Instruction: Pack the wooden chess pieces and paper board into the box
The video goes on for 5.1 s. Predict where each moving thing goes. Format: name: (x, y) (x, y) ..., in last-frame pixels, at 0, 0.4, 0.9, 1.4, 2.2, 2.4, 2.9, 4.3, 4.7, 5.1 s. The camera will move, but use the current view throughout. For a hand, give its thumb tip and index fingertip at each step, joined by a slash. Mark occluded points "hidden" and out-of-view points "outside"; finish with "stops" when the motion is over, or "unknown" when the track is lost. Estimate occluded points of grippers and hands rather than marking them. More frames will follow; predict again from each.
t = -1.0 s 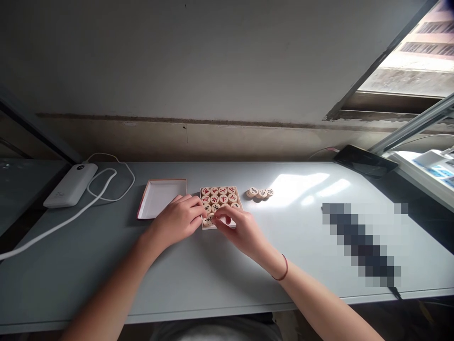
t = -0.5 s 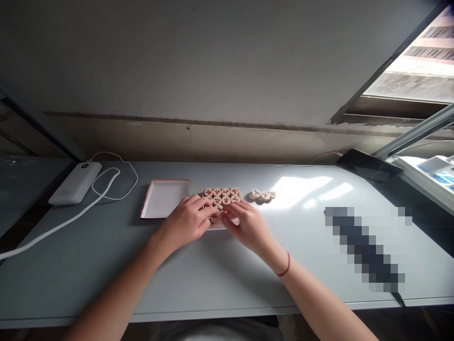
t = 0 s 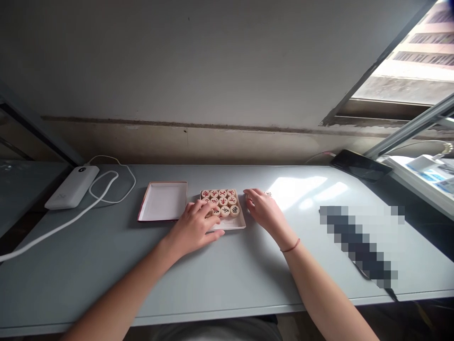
stacked pair of wooden chess pieces: (250, 197) (228, 210) (236, 209) (230, 217) hidden hidden hidden hidden hidden hidden
stacked pair of wooden chess pieces: (259, 197) (259, 197) (259, 197) (259, 197) (259, 197) (256, 199) (245, 200) (234, 220) hidden hidden
left hand: (220, 230)/(218, 223) (225, 220)/(230, 203) (224, 228)/(222, 226) (220, 230)/(218, 225) (221, 229)/(227, 223) (223, 229)/(225, 227) (233, 218)/(235, 204) (227, 231)/(223, 217) (233, 232)/(234, 218) (236, 231)/(235, 219)
right hand: (249, 199)/(242, 193) (222, 216)/(220, 211) (235, 208)/(232, 206) (227, 225)/(227, 226) (245, 201)/(241, 189) (257, 200)/(251, 185) (242, 202)/(238, 195) (231, 225)/(233, 226) (249, 197)/(248, 190) (261, 197)/(256, 188)

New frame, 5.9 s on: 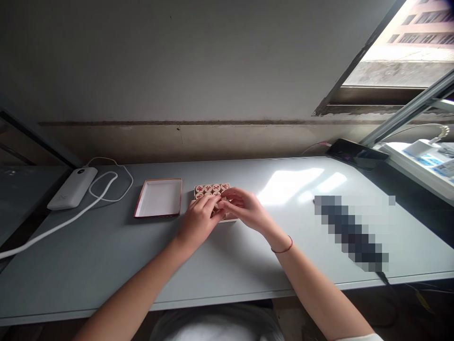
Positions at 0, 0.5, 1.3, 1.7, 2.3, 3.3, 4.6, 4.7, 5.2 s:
printed chess box lid: (159, 198) (159, 198) (159, 198) (159, 195) (209, 178) (212, 200) (210, 196) stops
box tray of chess pieces: (214, 202) (214, 202) (214, 202) (214, 202) (214, 202) (213, 219) (211, 213) stops
stacked pair of wooden chess pieces: (222, 203) (236, 186) (230, 211) (230, 211) hidden hidden hidden hidden hidden
left hand: (224, 207)/(223, 199) (231, 214)/(230, 213) (224, 222)/(221, 206) (182, 198)/(178, 198) (185, 183)/(189, 185) (195, 205)/(195, 206) (184, 192)/(186, 196) stops
right hand: (221, 202)/(220, 199) (237, 187)/(236, 186) (233, 216)/(233, 215) (235, 197)/(238, 204) (234, 190)/(233, 179) (228, 204)/(227, 191) (232, 186)/(238, 194) stops

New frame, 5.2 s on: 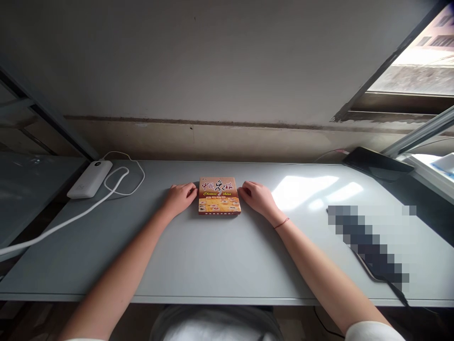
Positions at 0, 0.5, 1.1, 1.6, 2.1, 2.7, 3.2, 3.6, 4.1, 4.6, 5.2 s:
printed chess box lid: (219, 195) (219, 195) (219, 195) (219, 196) (206, 180) (177, 196) (165, 197) stops
round wooden chess piece: hidden hidden hidden hidden hidden (195, 185) (195, 185) (197, 185) (198, 186) (199, 187) (216, 189)
left hand: (194, 190)/(195, 195) (194, 191)/(195, 195) (190, 188)/(196, 184) (225, 215)/(224, 192) (210, 201)/(212, 178) (178, 197)/(181, 192) (191, 193)/(193, 184) (197, 183)/(194, 184) (197, 186)/(194, 189) (196, 187)/(196, 190) (216, 188)/(217, 188)
right hand: (242, 189)/(248, 196) (241, 189)/(246, 196) (241, 189)/(243, 195) (235, 186)/(234, 198) (235, 190)/(230, 185) (238, 193)/(233, 189) (229, 195)/(224, 190) (228, 194)/(224, 190) (228, 195)/(224, 191) (229, 195)/(224, 193) (224, 199)/(222, 187)

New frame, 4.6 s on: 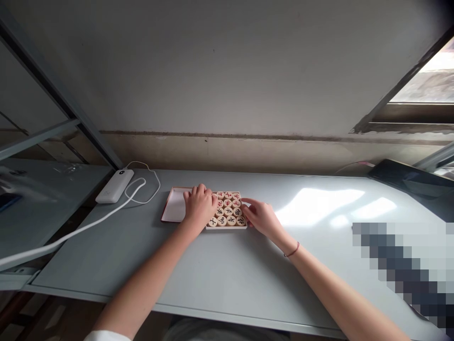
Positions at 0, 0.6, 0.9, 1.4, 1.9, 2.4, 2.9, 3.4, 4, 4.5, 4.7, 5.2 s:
round wooden chess piece: (214, 196) (232, 199) (250, 191) (254, 192) (253, 194) (252, 193) (252, 193) (250, 185) stops
round wooden chess piece: hidden (224, 200) (227, 191) (235, 201) (252, 191) (251, 190) (252, 190) (250, 182) (250, 180) stops
left hand: (211, 196)/(210, 198) (231, 198)/(231, 198) (229, 195)/(228, 191) (236, 206)/(240, 196) (221, 195)/(227, 190) (219, 195)/(225, 191) (219, 196)/(225, 193) (213, 195)/(217, 195) (205, 195)/(211, 193) (205, 193)/(210, 193) (212, 192)/(212, 197) (221, 194)/(219, 197)
right hand: (243, 206)/(238, 203) (239, 209)/(237, 197) (249, 195)/(248, 191) (237, 206)/(237, 198) (253, 192)/(252, 190) (253, 194)/(251, 189) (253, 193)/(250, 189) (252, 184)/(249, 180) (252, 184)/(250, 176) (246, 187)/(244, 185) (240, 189)/(238, 190) (237, 191)/(236, 192)

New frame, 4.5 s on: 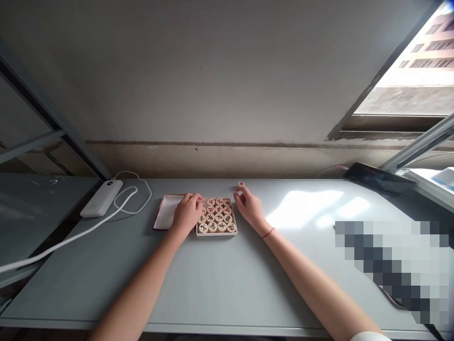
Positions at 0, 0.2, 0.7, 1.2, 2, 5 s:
round wooden chess piece: hidden hidden hidden (226, 201) (243, 192) (249, 187)
round wooden chess piece: hidden hidden hidden (218, 200) (216, 198) (249, 184)
left hand: (198, 201)/(203, 201) (204, 200)/(204, 204) (213, 202)/(212, 205) (217, 199)/(220, 199) (217, 202)/(218, 195) unknown
right hand: (237, 193)/(235, 191) (232, 195)/(230, 197) (229, 197)/(228, 199) (223, 207)/(221, 198) (237, 195)/(237, 190) (251, 189)/(248, 186)

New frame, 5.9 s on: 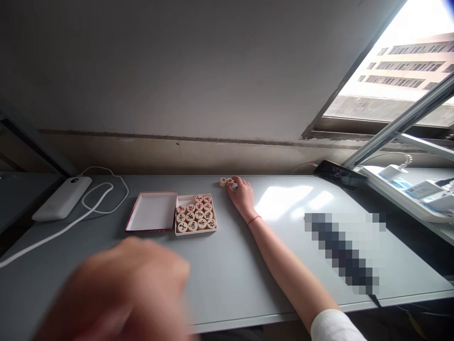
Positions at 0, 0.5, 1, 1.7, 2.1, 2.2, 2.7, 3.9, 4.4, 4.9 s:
round wooden chess piece: hidden hidden hidden (208, 195) (240, 185) (239, 189) (239, 189) (237, 186) stops
round wooden chess piece: hidden hidden hidden (202, 195) (197, 190) (199, 191) (203, 200) (238, 183) stops
right hand: (231, 186)/(230, 181) (221, 189)/(219, 186) (213, 196)/(210, 195) (208, 200)/(205, 192) (240, 186)/(239, 187) (240, 189)/(239, 189) (203, 201)/(203, 198) (238, 187)/(237, 184) stops

